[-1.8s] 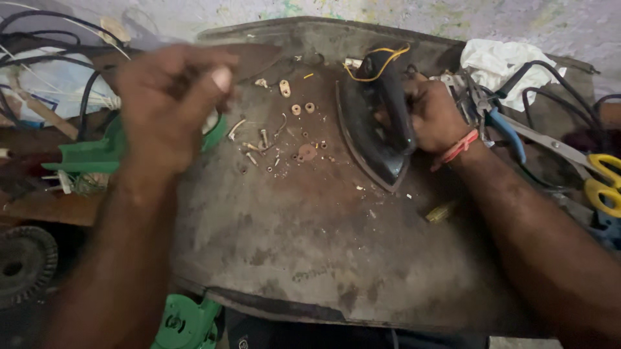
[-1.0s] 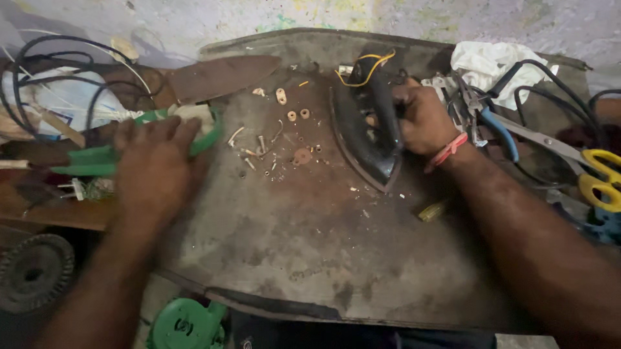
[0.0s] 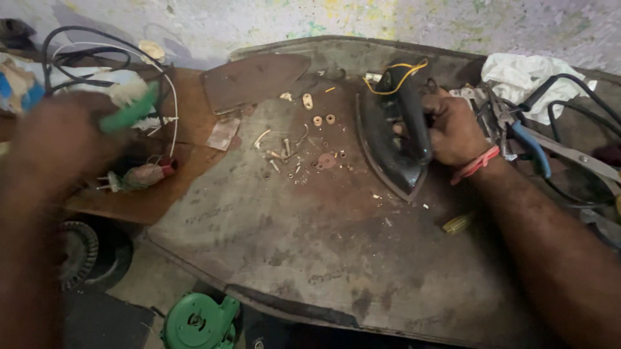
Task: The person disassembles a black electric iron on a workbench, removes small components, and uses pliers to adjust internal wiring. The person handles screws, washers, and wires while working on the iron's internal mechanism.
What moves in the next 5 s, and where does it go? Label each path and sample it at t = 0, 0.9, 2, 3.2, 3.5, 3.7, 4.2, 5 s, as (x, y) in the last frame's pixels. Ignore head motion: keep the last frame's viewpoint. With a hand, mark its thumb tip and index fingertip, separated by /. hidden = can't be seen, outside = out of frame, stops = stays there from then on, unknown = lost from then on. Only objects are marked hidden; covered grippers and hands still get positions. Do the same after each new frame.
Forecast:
green blower housing with white fan: (121, 109) (151, 124) stops
brown iron-shaped plate: (252, 81) (264, 68) (251, 102) (226, 103) stops
silver offset ring wrench: hidden hidden hidden hidden (446, 117) (488, 149) (488, 149) (553, 110)
left hand: (132, 135)/(112, 107) (251, 101)/(247, 43) (247, 146)/(215, 71) (337, 161)/(344, 152) (340, 159)/(339, 154) (351, 116)/(349, 111) (347, 92)/(356, 84) (348, 116)/(348, 112)
right hand: (398, 132)/(399, 115) (404, 129)/(406, 113) (403, 134)/(407, 120) (404, 131)/(407, 115) (421, 123)/(423, 116) (460, 87)/(464, 84) (514, 113)/(530, 100) (553, 133)/(559, 127)

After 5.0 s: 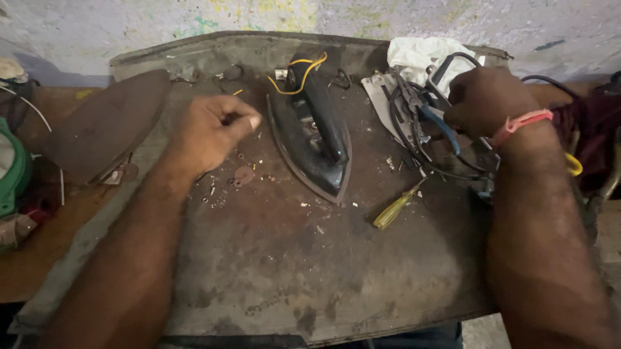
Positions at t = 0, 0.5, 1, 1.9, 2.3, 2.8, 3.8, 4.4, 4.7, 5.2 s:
slotted metal plate: (384, 105) (380, 104) (376, 104) (481, 41) (502, 132) hidden hidden hidden hidden (487, 123)
crumpled white cloth: (429, 60) (429, 60) (429, 60) (429, 60) (429, 60) (402, 56) (405, 100) (432, 93) (444, 91) (435, 97)
silver offset ring wrench: (441, 99) hidden hidden (433, 181) stops
left hand: (254, 124)/(254, 119) (260, 145)/(262, 140) (259, 146)/(260, 141) (260, 150)/(261, 144) (251, 167)/(260, 161) (266, 169)/(261, 164) (264, 158)/(264, 151) (262, 153)/(261, 139) (262, 150)/(260, 138) (225, 97)/(227, 91)
right hand: (453, 113)/(458, 106) (366, 92)/(361, 72) (373, 79)/(350, 74) (540, 30)/(526, 16) (519, 86)/(534, 83) (414, 62)/(433, 49) (424, 117)/(401, 94) (441, 124)/(435, 88) (449, 125)/(450, 90) (433, 130)/(438, 94)

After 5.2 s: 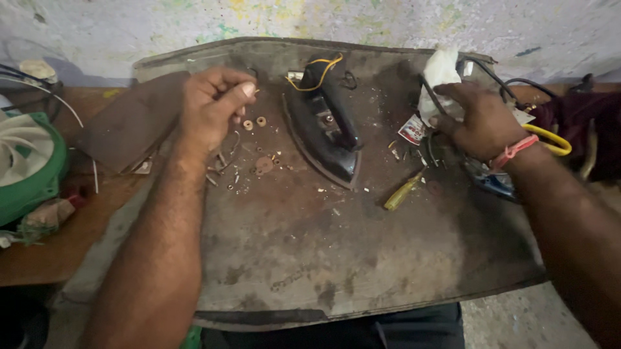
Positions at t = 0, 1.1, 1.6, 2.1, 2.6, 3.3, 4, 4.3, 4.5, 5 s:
left hand: (249, 89)/(251, 83) (187, 57)/(193, 60) (167, 48)/(174, 49) (193, 60)/(198, 59) (207, 65)/(210, 63) (256, 150)/(255, 138) (256, 169)/(259, 166) (278, 103)/(277, 108) (295, 83)/(295, 87) (289, 100)/(292, 91)
right hand: (435, 120)/(439, 89) (405, 125)/(388, 113) (332, 193)/(318, 176) (330, 85)/(330, 79) (328, 121)/(331, 106) (320, 126)/(327, 108) (325, 121)/(326, 105) (325, 122)/(326, 108) (323, 119)/(328, 104) (332, 121)/(325, 110)

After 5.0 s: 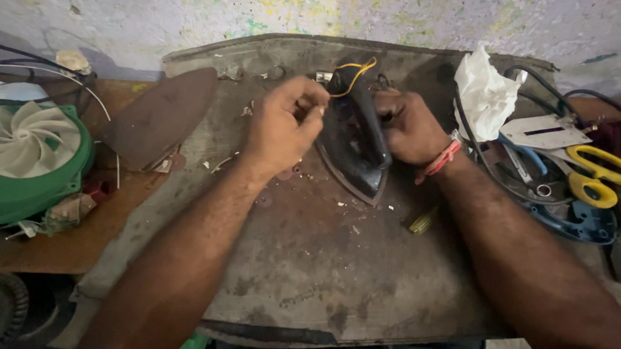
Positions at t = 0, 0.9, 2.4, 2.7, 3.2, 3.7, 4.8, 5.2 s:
left hand: (320, 110)/(324, 101) (343, 134)/(347, 127) (341, 134)/(343, 122) (337, 126)/(341, 120) (335, 124)/(340, 119) (332, 126)/(340, 120) (326, 128)/(336, 121) (336, 131)/(343, 108)
right hand: (364, 134)/(358, 122) (410, 143)/(410, 137) (365, 134)/(363, 121) (360, 134)/(361, 116) (358, 134)/(354, 124) (355, 135)/(361, 131) (354, 137)/(360, 120) (354, 136)/(351, 124)

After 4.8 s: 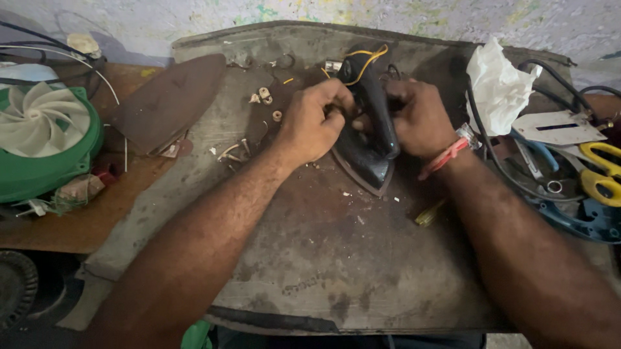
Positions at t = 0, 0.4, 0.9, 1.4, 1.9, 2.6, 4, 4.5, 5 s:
left hand: (334, 114)/(345, 107) (344, 117)/(352, 93) (344, 118)/(348, 109) stops

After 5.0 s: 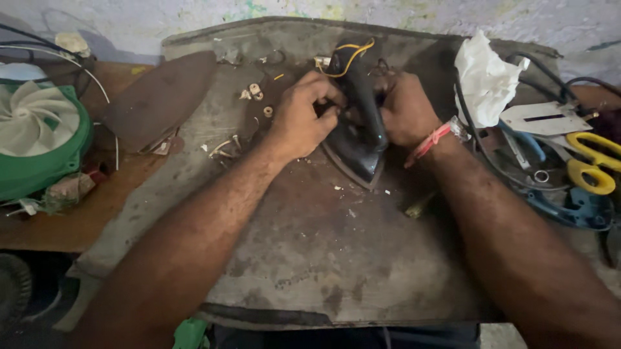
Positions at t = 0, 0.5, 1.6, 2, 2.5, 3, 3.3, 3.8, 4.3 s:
crumpled white cloth: (486, 79) (486, 79) (486, 79) (530, 50) (550, 50) stops
blue-handled pliers: (526, 140) (526, 140) (526, 140) (526, 140) (526, 140) (526, 140) (472, 113) (517, 104) (514, 96)
right hand: (352, 113)/(356, 97) (360, 115)/(357, 102) (501, 130)/(512, 90) (541, 72)/(536, 60) (505, 135)/(519, 109) (494, 134)/(489, 108) (489, 138)/(498, 121) (509, 116)/(543, 92) (518, 96)/(498, 75)

